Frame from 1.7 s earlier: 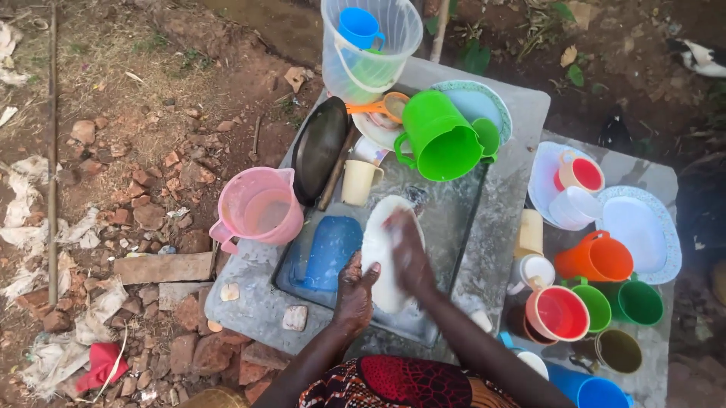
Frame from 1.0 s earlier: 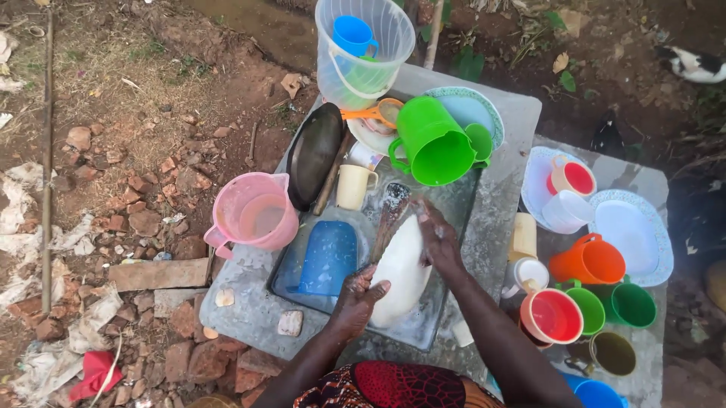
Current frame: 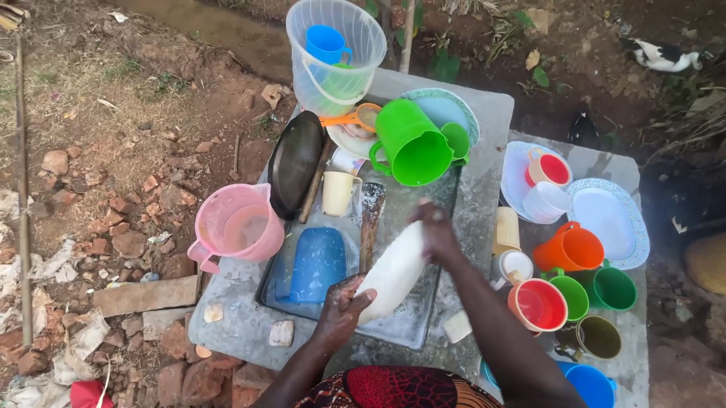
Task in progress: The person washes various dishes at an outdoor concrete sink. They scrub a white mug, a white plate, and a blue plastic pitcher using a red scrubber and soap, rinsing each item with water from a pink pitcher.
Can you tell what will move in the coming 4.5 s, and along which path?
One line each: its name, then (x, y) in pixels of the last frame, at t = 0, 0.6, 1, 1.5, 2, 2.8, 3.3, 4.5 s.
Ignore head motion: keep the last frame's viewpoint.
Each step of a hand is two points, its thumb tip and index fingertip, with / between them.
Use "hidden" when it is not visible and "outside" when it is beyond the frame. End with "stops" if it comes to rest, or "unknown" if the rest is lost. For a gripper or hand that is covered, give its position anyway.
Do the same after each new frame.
red scrubber: (423, 221) (430, 221) (433, 219) (421, 228) (411, 247) (428, 236) (372, 259) (384, 233)
left hand: (376, 289)/(382, 274) (379, 287)/(385, 273) (386, 280)/(392, 268) (379, 281)/(385, 268) (383, 289)/(389, 279) (382, 292)/(388, 278) (388, 280)/(394, 270) (390, 283)/(396, 266)
right hand: (417, 212)/(407, 223) (435, 197)/(424, 225) (433, 188)/(424, 207) (416, 214)/(409, 230) (406, 231)/(408, 240) (418, 218)/(412, 238) (382, 243)/(384, 240) (387, 220)/(393, 214)

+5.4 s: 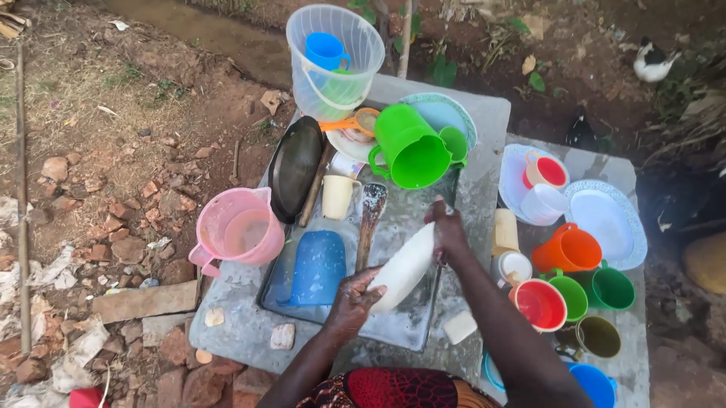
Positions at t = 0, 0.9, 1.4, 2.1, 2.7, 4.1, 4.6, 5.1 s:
round white plate: (404, 267) (389, 258) (372, 251) (387, 260) (397, 274) (398, 291) (392, 287) (338, 271)
red scrubber: (438, 219) (422, 229) (394, 249) (413, 249) (424, 240) (385, 256) (447, 267) (443, 299)
left hand: (384, 291)/(386, 272) (359, 273)/(361, 252) (341, 261)/(334, 248) (363, 275)/(360, 254) (377, 281)/(379, 263) (381, 294)/(385, 278) (364, 293)/(363, 275) (306, 270)/(297, 262)
right hand: (434, 200)/(426, 223) (416, 209)/(423, 196) (393, 264)/(394, 242) (403, 241)/(399, 233) (418, 233)/(403, 224) (388, 267)/(383, 247) (429, 258)/(426, 245) (425, 280)/(418, 273)

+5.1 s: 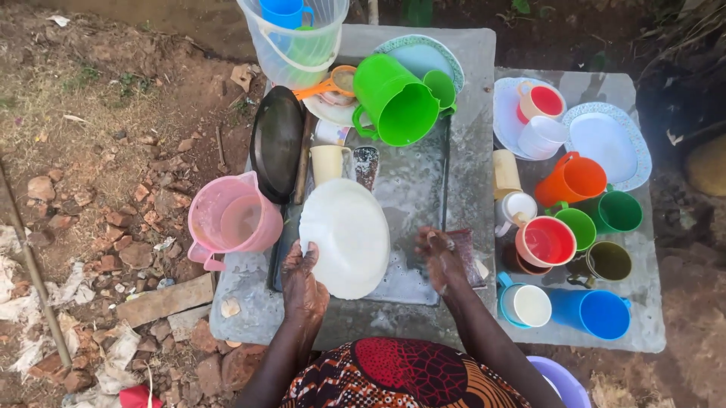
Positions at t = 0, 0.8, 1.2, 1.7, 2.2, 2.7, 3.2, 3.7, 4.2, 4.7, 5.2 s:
round white plate: (344, 238) (380, 216) (426, 216) (383, 208) (569, 176) (649, 158) (615, 157) (621, 156) stops
red scrubber: (461, 256) (461, 256) (461, 256) (461, 256) (461, 256) (461, 256) (461, 256) (461, 256) (439, 236) stops
wooden spoon: (366, 170) (366, 170) (366, 170) (366, 170) (369, 190) (375, 192) (379, 193) (376, 186) (406, 220) stops
left hand: (311, 242)/(301, 236) (357, 203)/(355, 191) (378, 230)/(368, 227) (347, 211)/(340, 200) (371, 256)/(372, 248) (372, 267)/(368, 255) (376, 258)/(358, 237) (394, 227)/(369, 209) (390, 254)/(397, 236) (381, 238)/(367, 207) (379, 231)/(368, 204)
right hand: (432, 232)/(424, 227) (412, 239)/(401, 212) (447, 227)/(458, 227) (418, 212)/(408, 212) (611, 209)/(615, 216) (672, 183)/(683, 183) (633, 186)/(637, 193) (535, 246)/(540, 213) (448, 267)/(443, 239) (447, 265)/(443, 238) (439, 256)/(443, 235)

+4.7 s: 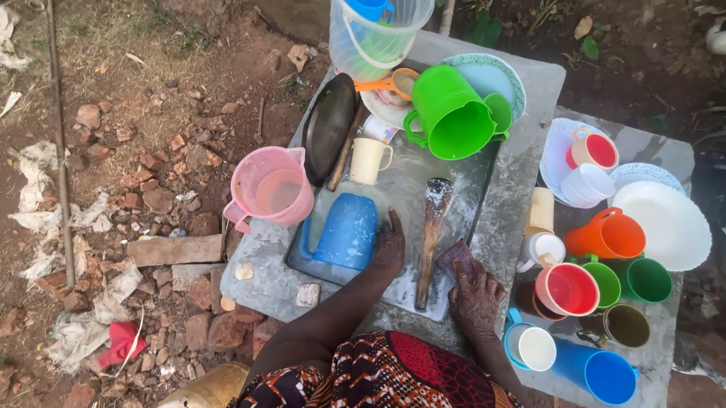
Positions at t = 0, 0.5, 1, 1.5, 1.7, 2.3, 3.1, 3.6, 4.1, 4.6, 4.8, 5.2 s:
squarish white bowl: hidden hidden (386, 205) (419, 253) (423, 220) (426, 227) (424, 236) (423, 233) (425, 220) (420, 236) (420, 239) (424, 231)
red scrubber: (456, 260) (459, 256) (462, 255) (421, 190) (402, 232) (472, 193) (417, 217) (467, 208) (402, 228) (452, 196) (427, 223) (471, 201)
left hand: (396, 245)/(391, 211) (395, 237)/(392, 209) (397, 242)/(385, 218) (402, 251)/(393, 226) (401, 243)/(401, 221) (404, 247)/(404, 224) (404, 245)/(408, 229) (399, 256)/(400, 232) (397, 249)/(401, 232) (404, 253)/(411, 238) (404, 252)/(409, 235) (402, 258)/(403, 235)
right hand: (456, 288)/(459, 260) (450, 277)/(460, 258) (463, 265)/(468, 245) (425, 225)/(420, 216) (402, 242)/(399, 237) (470, 185)/(472, 189) (431, 218)/(424, 211) (463, 192)/(466, 199) (411, 231)/(408, 222) (447, 198)/(439, 193) (436, 217)/(434, 214) (463, 184)/(467, 189)

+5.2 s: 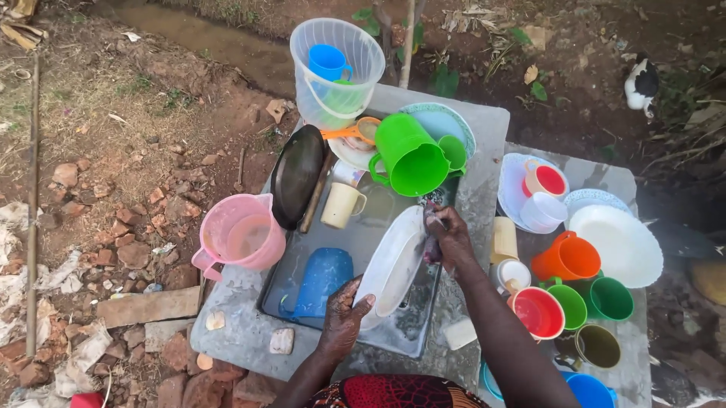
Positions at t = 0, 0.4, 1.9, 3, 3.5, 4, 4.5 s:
squarish white bowl: (392, 266) (386, 273) (391, 281) (393, 284) (393, 282) (394, 289) (396, 271)
red scrubber: (432, 235) (402, 220) (404, 258) (417, 266) (412, 263) (400, 278) (419, 259)
left hand: (373, 296)/(373, 273) (378, 277)/(381, 254) (382, 288)/(386, 264) (383, 291)/(384, 266) (387, 291)/(389, 265) (387, 293)/(389, 270) (385, 283)/(392, 266)
right hand: (426, 219)/(430, 224) (404, 231)/(402, 229) (405, 245)/(391, 235) (414, 252)/(408, 248) (409, 253)/(404, 244) (404, 259)/(402, 251) (416, 244)/(419, 243)

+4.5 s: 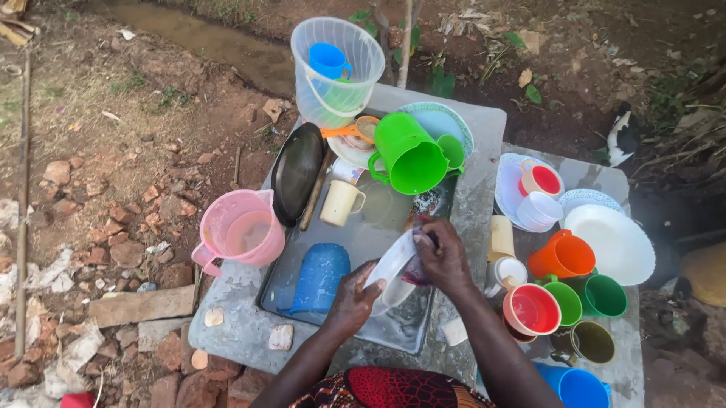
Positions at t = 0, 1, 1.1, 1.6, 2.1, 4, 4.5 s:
squarish white bowl: (395, 269) (396, 277) (394, 278) (382, 278) (375, 280) (389, 281) (390, 272)
red scrubber: (417, 256) (388, 278) (412, 256) (454, 324) (449, 318) (378, 279) (391, 271)
left hand: (384, 280)/(391, 264) (381, 285)/(384, 268) (382, 289)/(384, 270) (354, 292)/(353, 271) (348, 290)/(349, 268) (353, 276)/(352, 255) (354, 272)/(352, 253)
right hand: (414, 241)/(418, 241) (396, 262)/(386, 256) (429, 251)/(411, 244) (456, 326)/(463, 318) (450, 313)/(457, 307) (388, 268)/(389, 256) (401, 261)/(396, 250)

